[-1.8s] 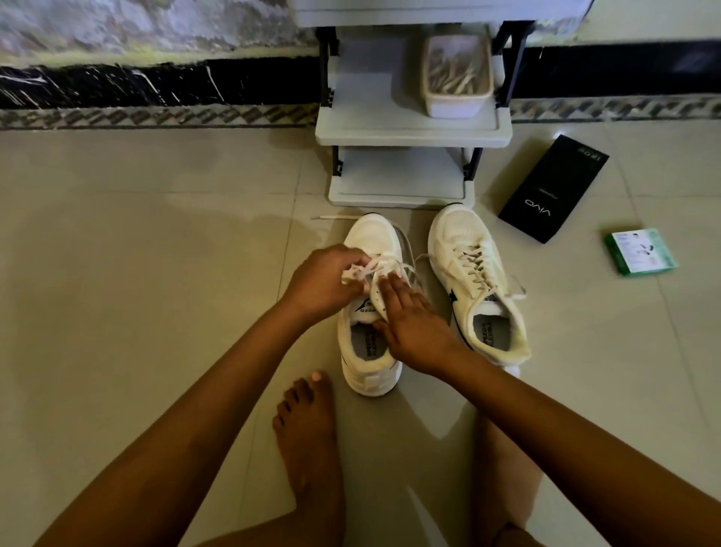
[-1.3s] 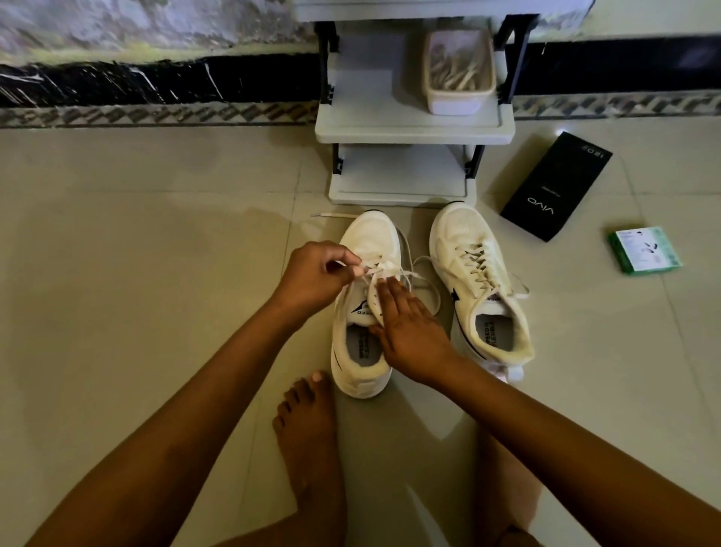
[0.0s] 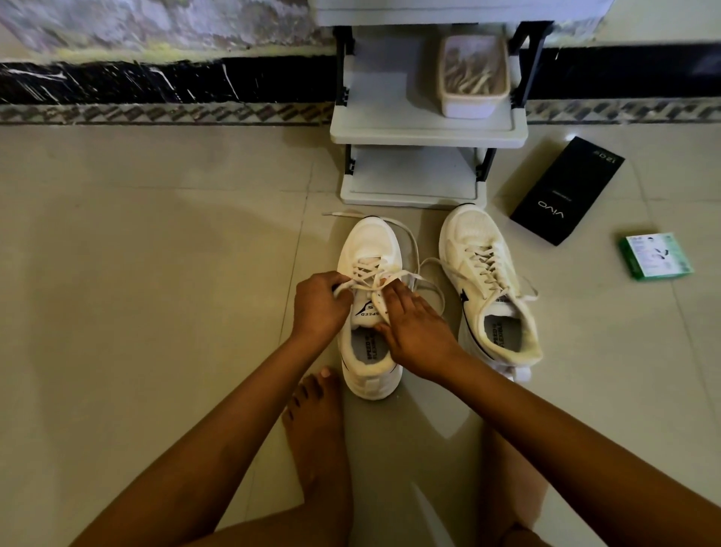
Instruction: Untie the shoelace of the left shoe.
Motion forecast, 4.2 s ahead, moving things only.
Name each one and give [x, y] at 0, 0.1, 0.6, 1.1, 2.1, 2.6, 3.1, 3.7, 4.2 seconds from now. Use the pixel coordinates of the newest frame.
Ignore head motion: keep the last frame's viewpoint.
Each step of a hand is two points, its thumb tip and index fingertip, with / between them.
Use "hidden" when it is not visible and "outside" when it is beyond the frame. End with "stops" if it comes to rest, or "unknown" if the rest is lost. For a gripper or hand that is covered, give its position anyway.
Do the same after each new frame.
left hand: [347, 288]/[352, 279] [348, 289]/[347, 267] [348, 292]/[343, 280] [353, 297]/[352, 270] [363, 320]/[359, 272] [371, 322]/[356, 267] [385, 322]/[369, 285] [389, 324]/[367, 295] [389, 322]/[369, 288]
right hand: [375, 319]/[383, 276] [374, 318]/[382, 275] [374, 318]/[382, 274] [373, 318]/[381, 274] [368, 289]/[369, 271] [372, 278]/[378, 266] [367, 285]/[371, 270] [371, 288]/[375, 269] [363, 258]/[368, 263]

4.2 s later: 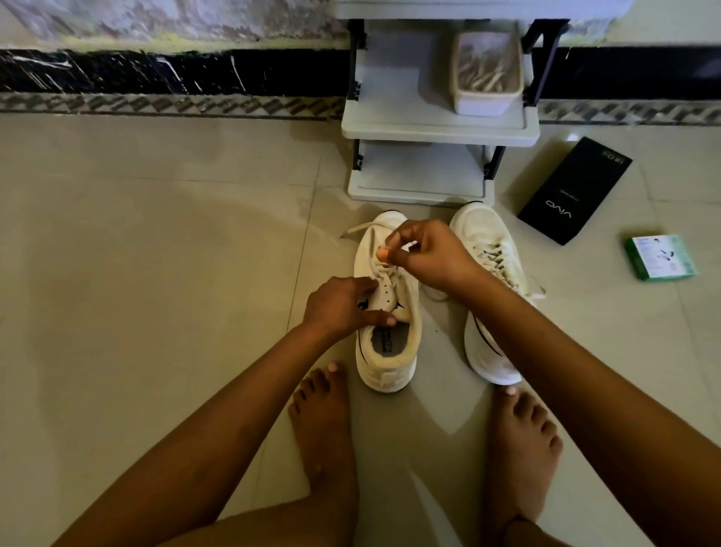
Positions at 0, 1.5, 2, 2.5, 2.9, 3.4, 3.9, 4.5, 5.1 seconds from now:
white shoelace: [384, 258] [388, 264] [389, 260] [389, 262] [385, 262] [386, 251] [389, 261] [396, 255] [399, 257]
left hand: [397, 317]/[377, 283] [397, 317]/[382, 276] [396, 317]/[379, 274] [397, 316]/[380, 275] [397, 316]/[380, 278] [397, 317]/[379, 274] [369, 290]/[365, 288] [382, 268]/[384, 252] [382, 267]/[381, 262]
right hand: [375, 253]/[379, 258] [386, 269]/[388, 256] [387, 253]/[390, 260] [396, 270]/[398, 259] [381, 276]/[384, 263] [394, 221]/[384, 226] [401, 297]/[406, 257] [388, 303]/[408, 261] [387, 307]/[408, 265]

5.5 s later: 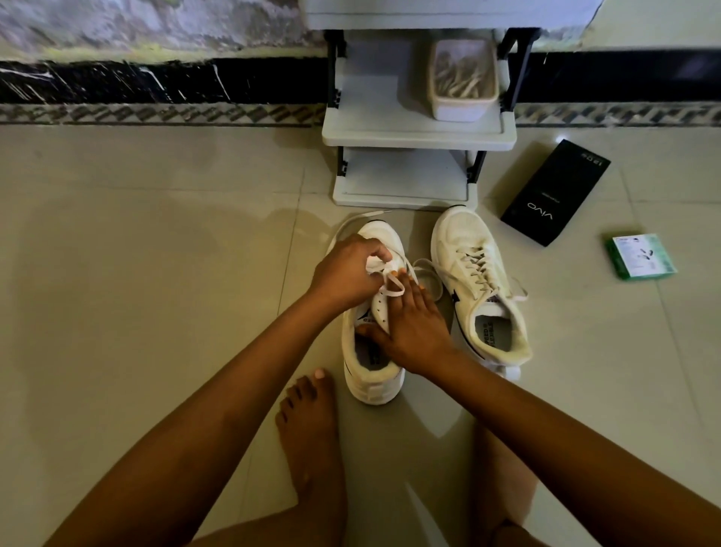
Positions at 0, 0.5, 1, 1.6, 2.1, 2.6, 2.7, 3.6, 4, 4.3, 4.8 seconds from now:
left hand: [386, 269]/[390, 255] [377, 267]/[379, 268] [383, 270]/[384, 273] [372, 271]/[386, 269] [367, 277]/[369, 277] [366, 278]/[372, 279] [370, 276]/[380, 278] [375, 290]/[382, 265] [388, 270]/[386, 266] [362, 284]/[366, 273] [376, 294]/[379, 261]

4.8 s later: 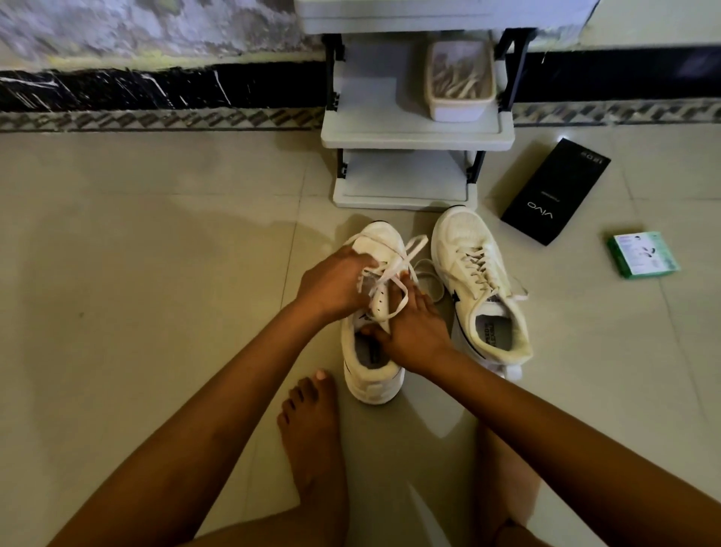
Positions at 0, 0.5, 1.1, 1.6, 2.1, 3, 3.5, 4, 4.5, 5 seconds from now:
white shoelace: [391, 270] [402, 263] [378, 248] [370, 265] [371, 267] [368, 266] [372, 266] [368, 269] [359, 265] [358, 254]
left hand: [376, 294]/[379, 261] [408, 251]/[408, 256] [362, 290]/[364, 259] [367, 321]/[364, 275] [383, 319]/[371, 279] stops
right hand: [360, 321]/[390, 266] [360, 319]/[389, 266] [391, 235]/[385, 247] [366, 284]/[377, 266] [367, 282]/[374, 278] [368, 269]/[376, 267] [375, 268]/[386, 266] [379, 273]/[382, 264] [362, 287]/[368, 267] [366, 252]/[368, 252]

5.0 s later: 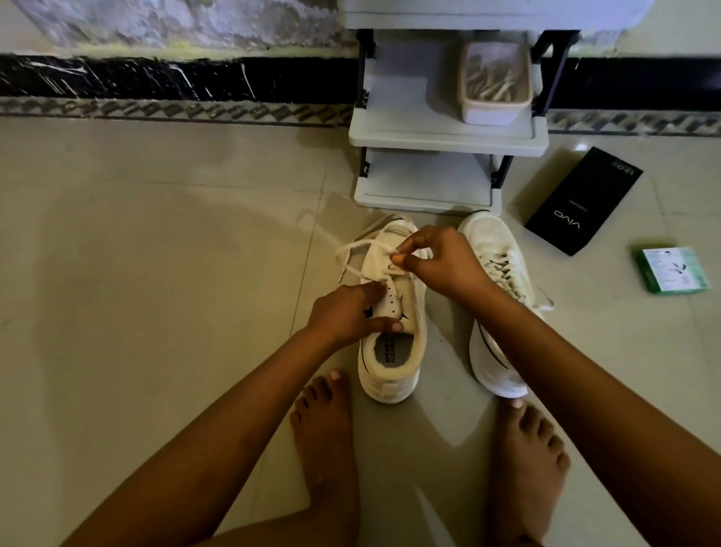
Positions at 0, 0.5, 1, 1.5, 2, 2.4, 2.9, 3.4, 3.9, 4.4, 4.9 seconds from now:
white shoelace: [382, 255] [391, 265] [392, 259] [385, 260] [376, 265] [385, 266] [380, 272] [370, 271] [358, 256] [368, 263] [370, 266]
right hand: [390, 253]/[392, 253] [398, 266]/[404, 266] [401, 276]/[405, 262] [388, 267]/[389, 252] [383, 248]/[379, 244] [407, 267]/[408, 262] [396, 289]/[396, 275] [394, 281]/[399, 270] [391, 275]/[400, 262] [383, 269]/[385, 268] [378, 265]/[383, 269]

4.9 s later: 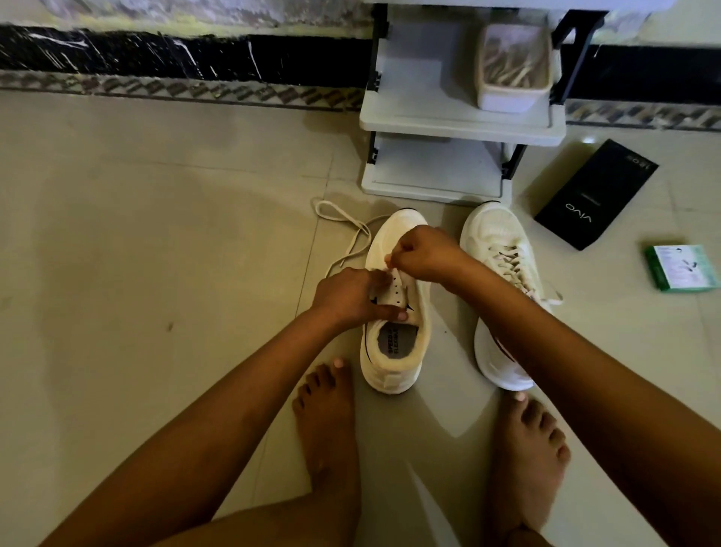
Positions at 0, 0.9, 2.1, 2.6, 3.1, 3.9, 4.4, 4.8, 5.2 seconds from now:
white shoelace: [377, 255] [384, 263] [383, 233] [381, 250] [378, 259] [377, 240] [375, 267] [371, 261] [374, 259]
right hand: [385, 254]/[390, 258] [401, 269]/[407, 251] [387, 236]/[389, 230] [390, 254]/[388, 254] [408, 262]/[411, 250] [385, 236]/[381, 240] [406, 263]/[409, 250] [385, 251]/[385, 246] [409, 250]/[413, 236]

